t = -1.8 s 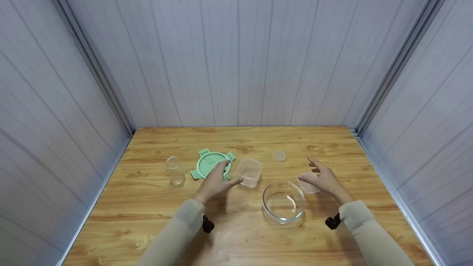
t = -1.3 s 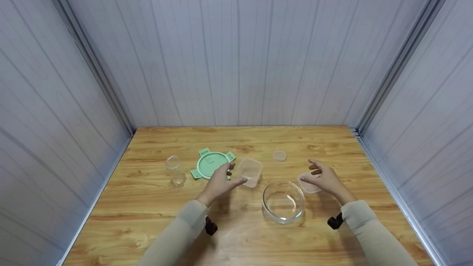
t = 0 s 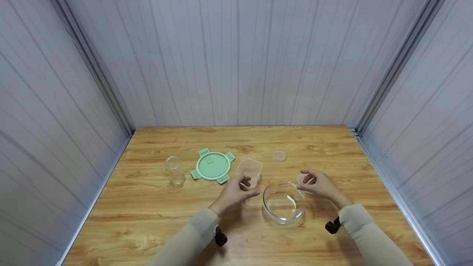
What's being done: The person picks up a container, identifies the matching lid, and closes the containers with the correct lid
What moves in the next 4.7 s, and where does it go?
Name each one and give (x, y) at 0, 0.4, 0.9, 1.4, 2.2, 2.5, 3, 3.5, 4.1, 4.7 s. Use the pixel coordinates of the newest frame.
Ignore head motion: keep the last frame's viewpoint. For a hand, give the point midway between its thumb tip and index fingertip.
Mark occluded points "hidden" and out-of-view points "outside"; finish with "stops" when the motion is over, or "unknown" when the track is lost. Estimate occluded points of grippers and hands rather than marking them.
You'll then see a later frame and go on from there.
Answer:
round clear glass bowl: (283, 202) (283, 202) (283, 202) (284, 202) (284, 203) (284, 203) (282, 203) (278, 204) (270, 207) (266, 211)
left hand: (253, 184) (256, 187) (259, 191) (263, 194) (265, 196) (265, 196) (263, 196) (258, 196) (252, 197) (248, 199)
right hand: (297, 177) (295, 180) (294, 184) (293, 187) (292, 189) (293, 189) (293, 192) (289, 194) (283, 198) (281, 202)

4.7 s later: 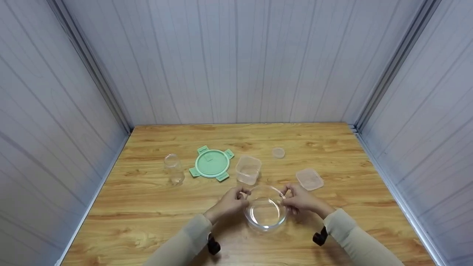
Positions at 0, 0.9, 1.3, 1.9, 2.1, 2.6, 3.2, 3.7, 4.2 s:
left hand: (247, 197) (246, 201) (244, 201) (237, 194) (235, 191) (230, 183) (226, 173) (220, 168) (216, 161)

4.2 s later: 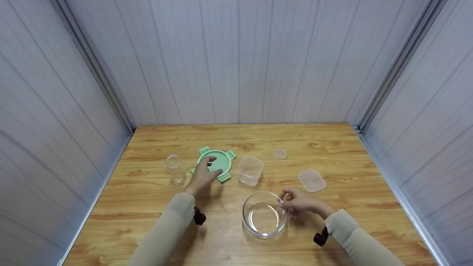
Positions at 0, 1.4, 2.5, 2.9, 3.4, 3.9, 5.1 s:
left hand: (217, 162) (204, 162) (202, 165) (201, 166) (202, 168) (206, 164) (206, 165)

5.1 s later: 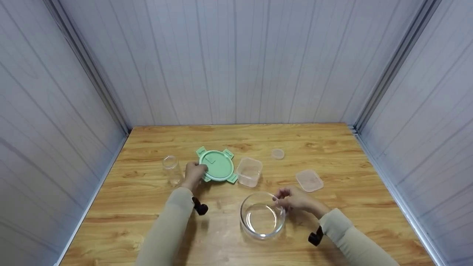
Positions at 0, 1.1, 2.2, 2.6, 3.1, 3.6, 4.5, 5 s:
green lid with four tabs: (217, 166) (213, 155) (215, 151) (216, 151) (221, 154) (225, 157) (235, 162) (241, 165)
left hand: (203, 166) (199, 157) (200, 152) (201, 152) (206, 155) (209, 157) (219, 160) (225, 161)
right hand: (273, 202) (273, 202) (272, 201) (272, 202) (272, 202) (272, 202) (272, 192) (271, 180)

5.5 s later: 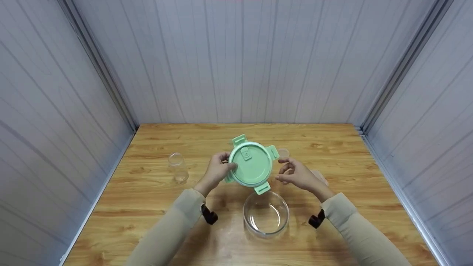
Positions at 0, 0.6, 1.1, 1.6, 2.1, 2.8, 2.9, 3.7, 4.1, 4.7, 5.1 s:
green lid with four tabs: (251, 165) (255, 167) (259, 168) (260, 168) (260, 170) stops
left hand: (234, 161) (238, 164) (242, 164) (244, 163) (245, 166) (246, 168) (244, 167) (246, 170) (249, 175) (246, 168) (245, 165)

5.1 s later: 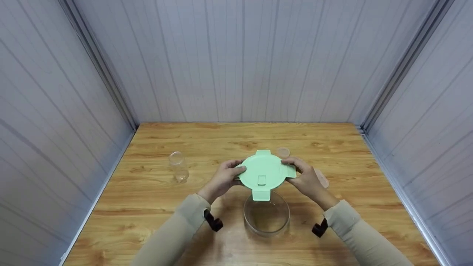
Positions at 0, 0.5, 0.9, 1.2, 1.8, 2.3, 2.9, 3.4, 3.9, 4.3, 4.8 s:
green lid with four tabs: (262, 172) (262, 175) (263, 178) (263, 181) (264, 189) (265, 199) (269, 206) (268, 210) stops
left hand: (246, 164) (245, 164) (246, 167) (247, 170) (246, 176) (245, 186) (250, 192) (249, 197) (248, 198) (248, 199) (253, 193)
right hand: (279, 168) (280, 172) (281, 172) (279, 171) (277, 177) (278, 184) (282, 192) (282, 197) stops

